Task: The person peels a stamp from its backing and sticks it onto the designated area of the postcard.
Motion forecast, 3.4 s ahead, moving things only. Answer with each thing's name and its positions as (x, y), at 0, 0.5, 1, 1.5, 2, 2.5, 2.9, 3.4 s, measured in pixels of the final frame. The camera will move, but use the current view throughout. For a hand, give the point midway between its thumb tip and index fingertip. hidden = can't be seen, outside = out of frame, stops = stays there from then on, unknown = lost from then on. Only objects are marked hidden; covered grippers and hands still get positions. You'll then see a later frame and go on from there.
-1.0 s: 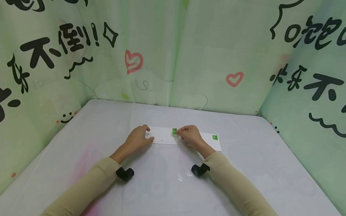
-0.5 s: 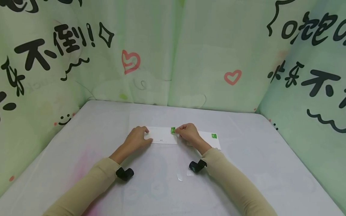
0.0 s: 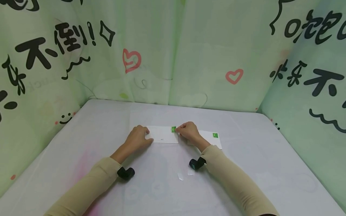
right hand: (181, 131) (182, 132) (182, 133) (181, 128) (176, 133) stops

